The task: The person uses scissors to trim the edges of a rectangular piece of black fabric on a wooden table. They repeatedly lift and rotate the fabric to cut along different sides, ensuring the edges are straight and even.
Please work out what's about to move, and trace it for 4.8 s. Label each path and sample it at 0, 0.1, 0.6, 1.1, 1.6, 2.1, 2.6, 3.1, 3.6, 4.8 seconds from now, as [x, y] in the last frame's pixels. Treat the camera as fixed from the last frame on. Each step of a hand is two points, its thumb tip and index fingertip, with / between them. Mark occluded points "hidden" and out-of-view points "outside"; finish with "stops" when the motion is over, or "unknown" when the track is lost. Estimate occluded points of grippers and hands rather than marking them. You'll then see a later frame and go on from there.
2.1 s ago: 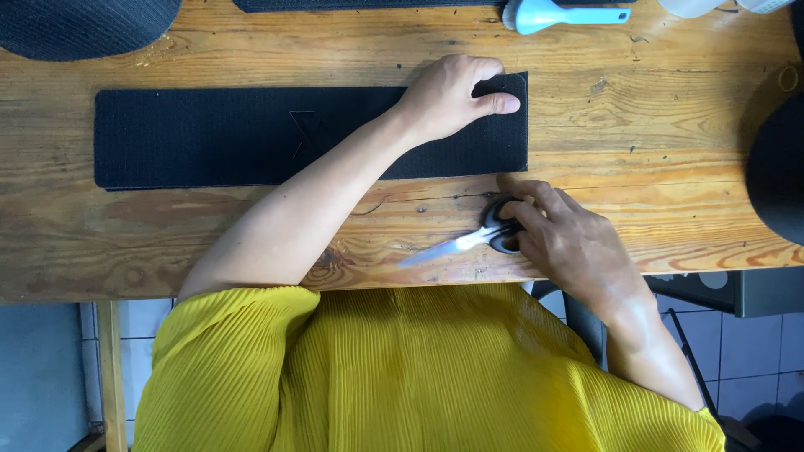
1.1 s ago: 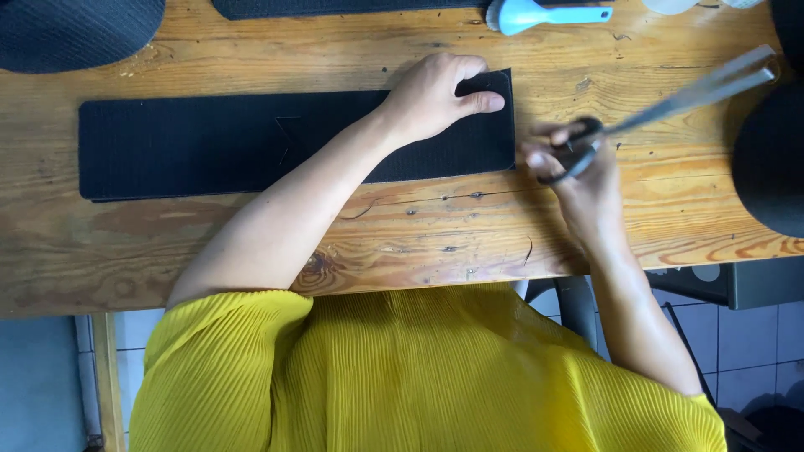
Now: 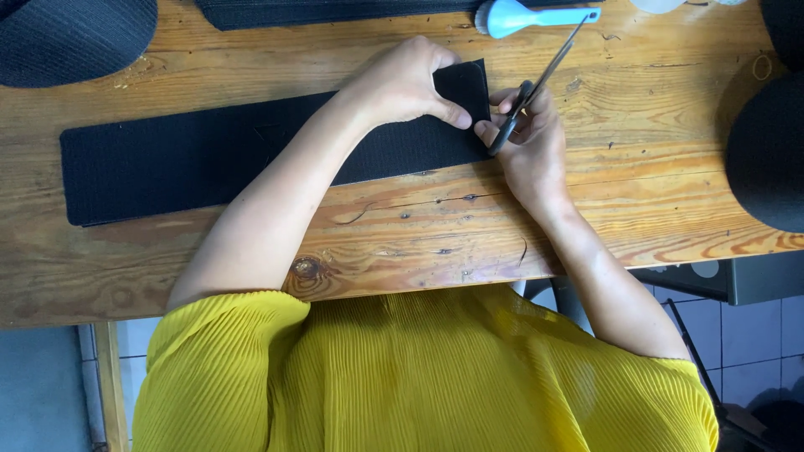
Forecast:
black rectangular fabric strip: [276, 143] [275, 144] [266, 140] [257, 137] [258, 139] [256, 141] [252, 140] stops
black-handled scissors: [535, 90] [532, 92] [543, 160] [520, 176] [529, 104] [529, 110] [516, 132] [506, 168] [496, 168] [491, 155]
left hand: [467, 129]/[473, 86] [465, 130]/[475, 77] [459, 122]/[453, 55] [460, 108]/[475, 45] [460, 106]/[474, 40] [457, 106]/[478, 39] [451, 117]/[463, 49] [448, 95]/[467, 43] [449, 94]/[457, 25] [449, 114]/[472, 52]
right hand: [478, 124]/[507, 109] [475, 126]/[505, 107] [512, 200]/[519, 200] [508, 219]/[522, 222] [476, 142]/[484, 136] [473, 140]/[484, 138] [492, 170]/[505, 162] [493, 203]/[515, 201] [487, 204]/[503, 209] [485, 199]/[519, 190]

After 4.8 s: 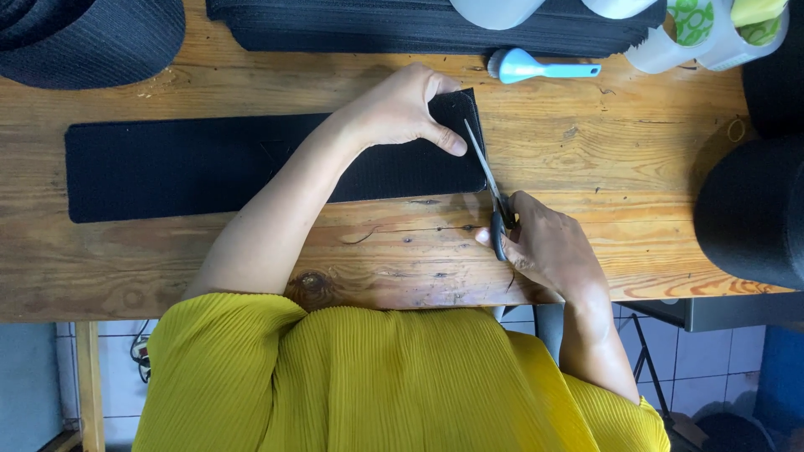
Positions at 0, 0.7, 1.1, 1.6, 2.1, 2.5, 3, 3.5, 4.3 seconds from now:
black rectangular fabric strip: [275, 159] [269, 163] [265, 165] [264, 175] [266, 173] [269, 169] [270, 168] [270, 166] [265, 162]
black-handled scissors: [494, 192] [491, 179] [491, 174] [517, 176] [494, 177] [494, 176] [490, 173] stops
left hand: [463, 158]/[488, 102] [460, 160]/[477, 115] [461, 156]/[474, 117] [463, 166]/[455, 116] [464, 160]/[465, 117] [464, 166]/[474, 110] [464, 166]/[464, 102] [464, 164]/[465, 100] [461, 168]/[478, 140]
right hand: [485, 232]/[516, 226] [476, 219]/[515, 214] [475, 215]/[516, 211] [492, 211]/[520, 209] [472, 218]/[507, 215] [475, 216]/[509, 214] [469, 215]/[510, 213] stops

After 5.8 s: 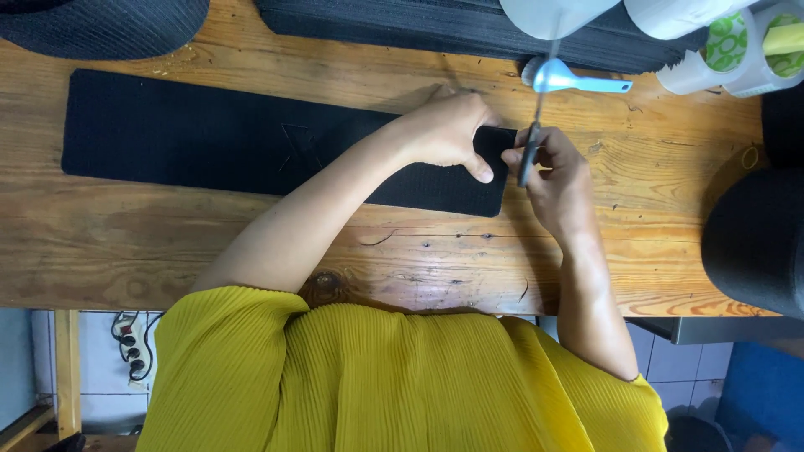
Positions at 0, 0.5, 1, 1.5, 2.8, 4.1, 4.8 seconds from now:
black-handled scissors: [538, 116] [549, 109] [547, 105] [540, 145] [521, 151] stops
left hand: [497, 183]/[504, 129] [496, 149]/[460, 150] [495, 148]/[459, 143] [499, 141]/[458, 135] [493, 144]/[496, 142] [494, 145]/[474, 154] [493, 145]/[497, 148]
right hand: [505, 151]/[519, 144] [499, 140]/[513, 141] [505, 144]/[516, 142] [528, 188]/[553, 175] [506, 198]/[545, 174] [518, 205]/[551, 184] [512, 204]/[551, 182]

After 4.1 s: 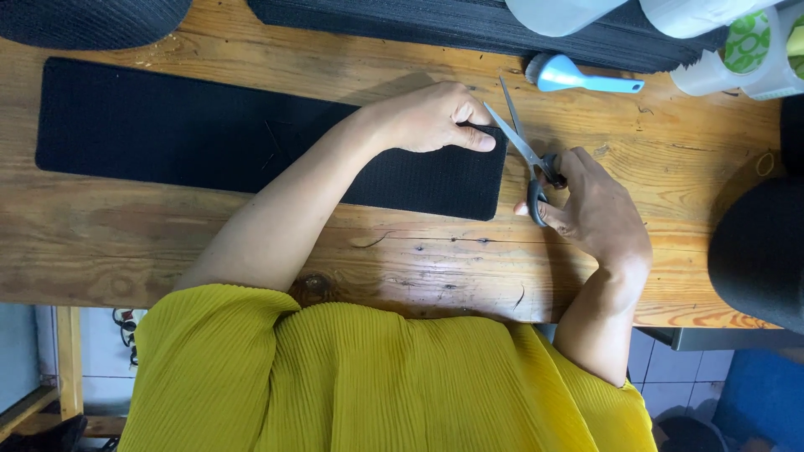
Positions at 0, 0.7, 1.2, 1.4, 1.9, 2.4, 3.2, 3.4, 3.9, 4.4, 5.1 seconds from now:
left hand: [494, 148]/[473, 157] [492, 148]/[498, 150] [490, 148]/[496, 144] [489, 149]/[494, 140] [491, 147]/[461, 153] [488, 147]/[448, 146] [490, 145]/[494, 144] [489, 145]/[500, 142] [490, 143]/[497, 144] [494, 148]/[451, 143] [488, 151]/[477, 149]
right hand: [518, 209]/[554, 189] [512, 208]/[553, 187] [507, 207]/[552, 187] [509, 207]/[548, 184] [529, 197]/[557, 193] [513, 209]/[552, 188] [504, 203]/[546, 185] [503, 204]/[546, 185] [501, 208]/[547, 188] [508, 204]/[549, 192] [529, 202]/[565, 192]

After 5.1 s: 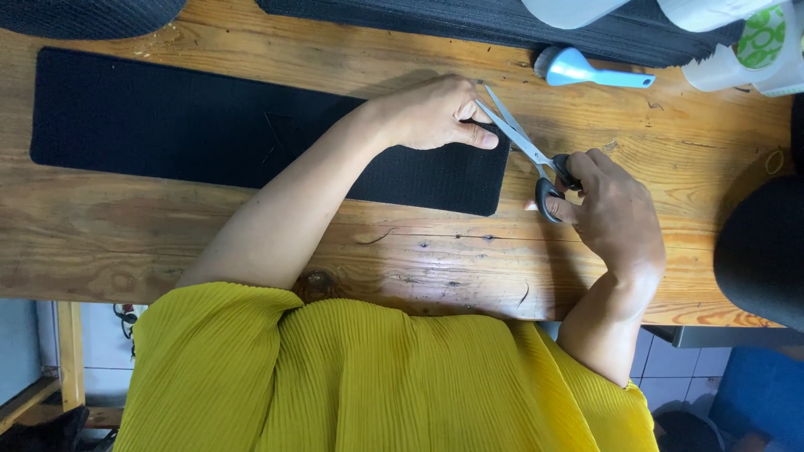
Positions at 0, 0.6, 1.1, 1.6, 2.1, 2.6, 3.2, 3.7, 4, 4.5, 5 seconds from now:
black-handled scissors: [535, 154] [544, 153] [527, 154] [525, 153] [525, 154] [530, 154] [560, 150] [530, 159] stops
left hand: [495, 147]/[484, 145] [496, 144]/[484, 149] [496, 145]/[485, 152] [495, 146]/[497, 148] [497, 145]/[484, 155] [498, 144]/[483, 154] [500, 145]/[454, 124] [497, 145]/[498, 148] [497, 145]/[465, 148] [496, 147]/[480, 153] [495, 146]/[509, 141]
right hand: [535, 199]/[572, 190] [533, 206]/[565, 192] [516, 208]/[557, 186] [513, 207]/[557, 188] [512, 205]/[562, 193] [526, 199]/[563, 192] [542, 197]/[575, 191] [521, 214]/[564, 195] stops

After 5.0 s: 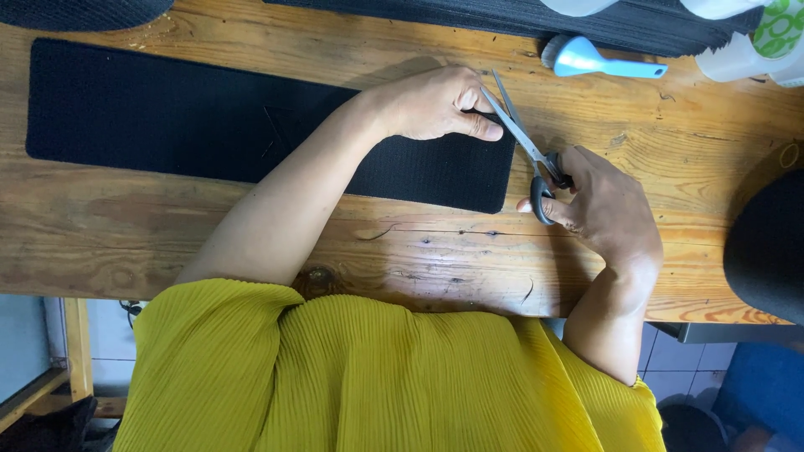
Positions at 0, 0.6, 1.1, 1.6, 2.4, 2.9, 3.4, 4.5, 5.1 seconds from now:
black-handled scissors: [533, 152] [538, 152] [544, 152] [553, 150] [535, 153] [537, 151] [557, 150] [539, 153] [538, 152]
left hand: [500, 139]/[514, 133] [500, 140]/[514, 134] [501, 140]/[456, 117] [501, 140]/[502, 140] [501, 139]/[506, 142] [502, 137]/[503, 141] [506, 136]/[455, 118] [502, 137]/[509, 139] [503, 138]/[502, 143]
right hand: [522, 205]/[568, 192] [537, 193]/[573, 191] [553, 193]/[580, 188] [544, 204]/[576, 191] [524, 205]/[564, 183] [525, 200]/[567, 184] [540, 201]/[576, 185] [532, 203]/[569, 189] [530, 205]/[567, 187]

